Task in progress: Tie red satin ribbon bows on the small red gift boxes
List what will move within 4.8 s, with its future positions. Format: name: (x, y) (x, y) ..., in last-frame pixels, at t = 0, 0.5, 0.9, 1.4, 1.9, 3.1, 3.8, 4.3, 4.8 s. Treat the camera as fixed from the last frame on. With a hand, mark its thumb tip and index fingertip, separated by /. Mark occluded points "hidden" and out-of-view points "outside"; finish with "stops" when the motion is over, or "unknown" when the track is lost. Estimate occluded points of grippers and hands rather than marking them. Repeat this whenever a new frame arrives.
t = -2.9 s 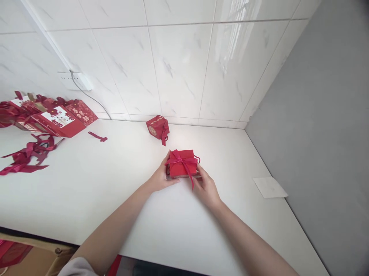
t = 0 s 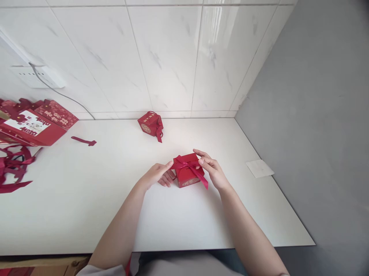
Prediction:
small red gift box with ribbon bow: (188, 170) (189, 170) (189, 170) (190, 170) (181, 157) (174, 152) (177, 155) (178, 156) (181, 152)
left hand: (173, 162)/(174, 177) (176, 169)/(173, 175) (176, 170)/(171, 175) (184, 189)/(173, 149) (179, 169)/(169, 149) (166, 155)/(169, 154) (166, 156)/(169, 150) (168, 157)/(171, 152) (175, 161)/(172, 148)
right hand: (200, 159)/(197, 169) (201, 158)/(202, 169) (199, 157)/(203, 168) (208, 151)/(203, 153) (201, 154)/(193, 153) (189, 162)/(186, 153) (190, 162)/(187, 152) (188, 165)/(187, 151) (185, 169)/(192, 151)

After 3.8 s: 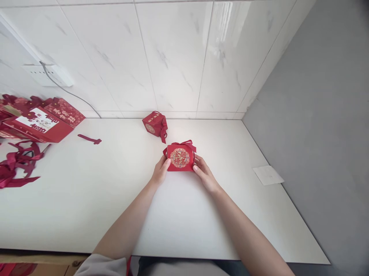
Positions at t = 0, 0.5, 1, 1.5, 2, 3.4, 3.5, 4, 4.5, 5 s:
small red gift box with ribbon bow: (180, 157) (182, 158) (185, 155) (174, 151) (166, 148) (169, 147) (176, 150) (182, 158) (175, 155) (184, 162)
left hand: (169, 157)/(172, 151) (172, 159)/(175, 153) (179, 163)/(176, 149) (161, 152)/(173, 149) (153, 153)/(174, 151) (157, 154)/(176, 149) (163, 155)/(178, 151) (181, 171)/(180, 154) (160, 152)/(177, 153) (170, 156)/(174, 153)
right hand: (194, 165)/(191, 154) (192, 168)/(191, 153) (189, 172)/(197, 153) (193, 171)/(196, 156) (194, 169)/(196, 157) (195, 171)/(194, 155) (197, 170)/(194, 153) (193, 172)/(195, 153) (197, 168)/(194, 156) (198, 164)/(193, 155)

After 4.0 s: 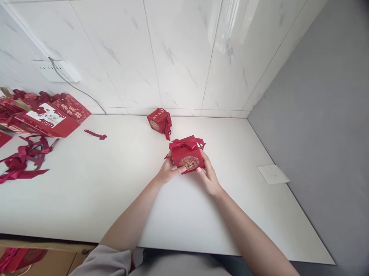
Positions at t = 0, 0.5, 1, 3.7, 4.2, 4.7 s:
small red gift box with ribbon bow: (187, 155) (180, 151) (188, 159) hidden hidden hidden
left hand: (185, 167)/(184, 151) (164, 148)/(181, 150) (174, 153)/(178, 150) unknown
right hand: (198, 168)/(200, 150) (202, 165)/(198, 153) (202, 161)/(197, 152) (196, 170)/(196, 171) (194, 170)/(193, 171) (191, 170)/(190, 172)

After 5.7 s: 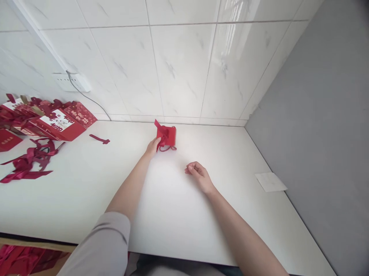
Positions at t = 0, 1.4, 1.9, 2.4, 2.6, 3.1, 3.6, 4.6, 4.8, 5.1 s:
small red gift box with ribbon bow: (167, 136) (182, 184) (181, 184) (180, 185) (180, 186) (182, 188) (182, 187) (183, 188) (183, 189) (185, 191)
left hand: (161, 137)/(162, 136) (173, 180)/(178, 170) (176, 173)/(173, 181) (179, 173)/(167, 179) (179, 175)/(167, 181) (182, 180)/(170, 185) (175, 181)/(170, 186) (177, 182)/(169, 186) (178, 182)/(170, 186) (180, 184)/(173, 188)
right hand: (190, 166)/(189, 167) (208, 159)/(200, 163) (194, 176)/(194, 182) (194, 178)/(196, 189) (194, 177)/(196, 189) (195, 176)/(199, 191) (205, 179)/(208, 191) (201, 198)/(215, 210) (203, 199)/(216, 211) (208, 202)/(219, 213)

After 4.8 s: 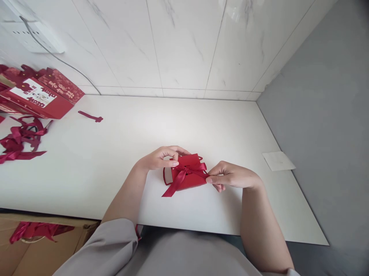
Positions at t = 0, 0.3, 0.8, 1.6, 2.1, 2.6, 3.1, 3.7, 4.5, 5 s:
small red gift box with ribbon bow: (186, 172) (189, 173) (187, 173) (193, 175) (194, 173) (195, 173) (194, 175) (192, 176) stops
left hand: (180, 164)/(171, 167) (183, 165)/(175, 169) (172, 164)/(163, 172) (178, 187)/(163, 180) (176, 192)/(163, 183) (179, 185)/(175, 191) (175, 192)/(167, 191) (169, 194)/(166, 191) (187, 178)/(182, 170) (188, 170)/(178, 174)
right hand: (207, 181)/(221, 191) (213, 183)/(224, 193) (208, 167)/(207, 166) (203, 160)/(211, 174) (200, 157)/(212, 171) (203, 157)/(205, 171) (199, 160)/(209, 172) (199, 159)/(206, 171) (201, 166)/(207, 176) (201, 170)/(204, 180)

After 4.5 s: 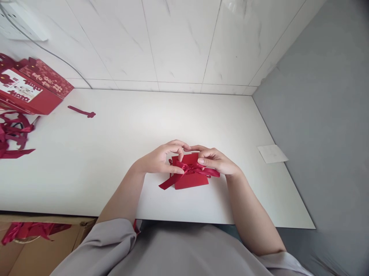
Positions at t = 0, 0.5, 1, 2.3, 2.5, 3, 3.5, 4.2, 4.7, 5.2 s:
small red gift box with ribbon bow: (190, 171) (188, 172) (186, 163) (187, 158) (187, 158) (187, 155) (187, 156) (189, 159) stops
left hand: (184, 172)/(179, 165) (185, 164)/(175, 169) (187, 147)/(177, 159) (182, 146)/(173, 156) (183, 144)/(176, 155) (173, 138)/(172, 147) (177, 158)/(168, 165) (175, 165)/(166, 168) (173, 165)/(166, 169) (174, 165)/(170, 168)
right hand: (198, 160)/(204, 170) (198, 164)/(201, 174) (196, 149)/(195, 161) (200, 149)/(208, 163) (199, 150)/(206, 163) (200, 147)/(202, 159) (199, 147)/(201, 158) (198, 148)/(203, 159) (202, 144)/(202, 155) (197, 149)/(201, 157)

